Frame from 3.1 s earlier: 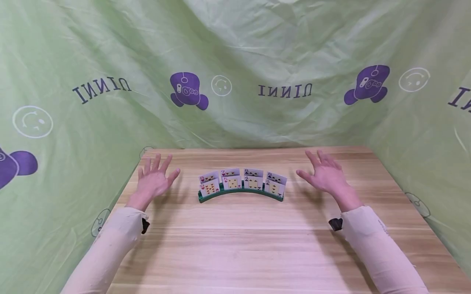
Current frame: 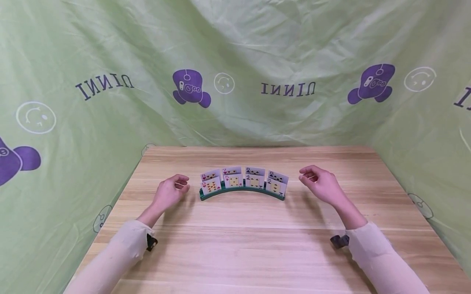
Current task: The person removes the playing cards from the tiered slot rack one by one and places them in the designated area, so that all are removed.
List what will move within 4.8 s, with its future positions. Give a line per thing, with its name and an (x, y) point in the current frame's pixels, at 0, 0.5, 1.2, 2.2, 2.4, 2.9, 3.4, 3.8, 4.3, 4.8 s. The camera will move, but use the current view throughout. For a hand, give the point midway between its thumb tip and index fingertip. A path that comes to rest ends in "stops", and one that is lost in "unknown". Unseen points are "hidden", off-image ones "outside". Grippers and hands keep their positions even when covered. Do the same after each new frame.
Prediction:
left hand: (187, 184) (191, 188) (195, 195) (198, 195) stops
right hand: (302, 175) (302, 178) (301, 183) (293, 189) (292, 189) (290, 190) (287, 188) (286, 188) (289, 185) (292, 186)

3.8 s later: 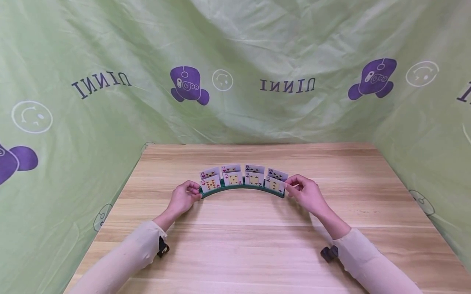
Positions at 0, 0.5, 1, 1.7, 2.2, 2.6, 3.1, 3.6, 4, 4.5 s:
three of clubs playing card: (275, 185) (277, 183) (281, 190) (287, 197) (296, 196) (302, 192) (300, 184) (297, 181) (295, 181) (293, 180)
right hand: (286, 186) (289, 183) (292, 183) (298, 186) (307, 184) (312, 181) (311, 173) (306, 171) stops

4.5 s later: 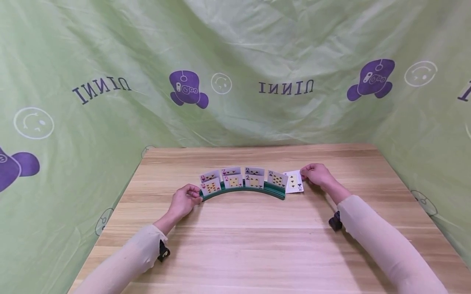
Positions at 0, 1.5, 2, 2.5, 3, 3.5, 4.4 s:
right hand: (303, 173) (303, 174) (301, 175) (300, 176) (297, 177) (294, 178) (288, 180)

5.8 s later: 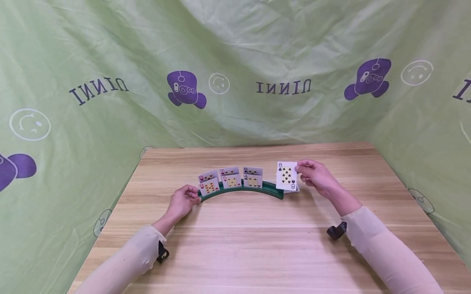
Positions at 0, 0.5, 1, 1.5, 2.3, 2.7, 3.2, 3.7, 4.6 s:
eight of spades playing card: (287, 176) (296, 175) (304, 175) (306, 179) stops
right hand: (297, 168) (305, 166) (312, 165) (313, 170) (315, 172) (309, 172) (301, 173) (294, 176) (280, 179)

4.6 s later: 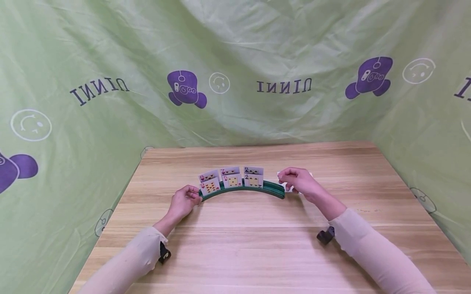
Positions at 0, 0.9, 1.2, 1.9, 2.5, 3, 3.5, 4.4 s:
four of clubs playing card: (254, 180) (254, 180) (254, 180) (254, 181) (262, 181) (272, 185) (283, 180) (303, 174)
right hand: (280, 179) (268, 179) (264, 179) (264, 178) (271, 175) (281, 175) (292, 169) (311, 164)

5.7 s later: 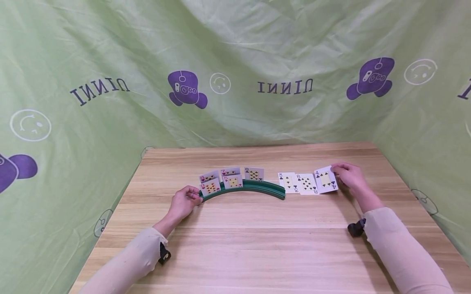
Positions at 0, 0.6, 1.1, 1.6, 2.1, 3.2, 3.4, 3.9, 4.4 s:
right hand: (333, 167) (335, 170) (335, 171) (324, 170) (309, 168) (289, 170) (285, 171) (277, 172) (270, 173)

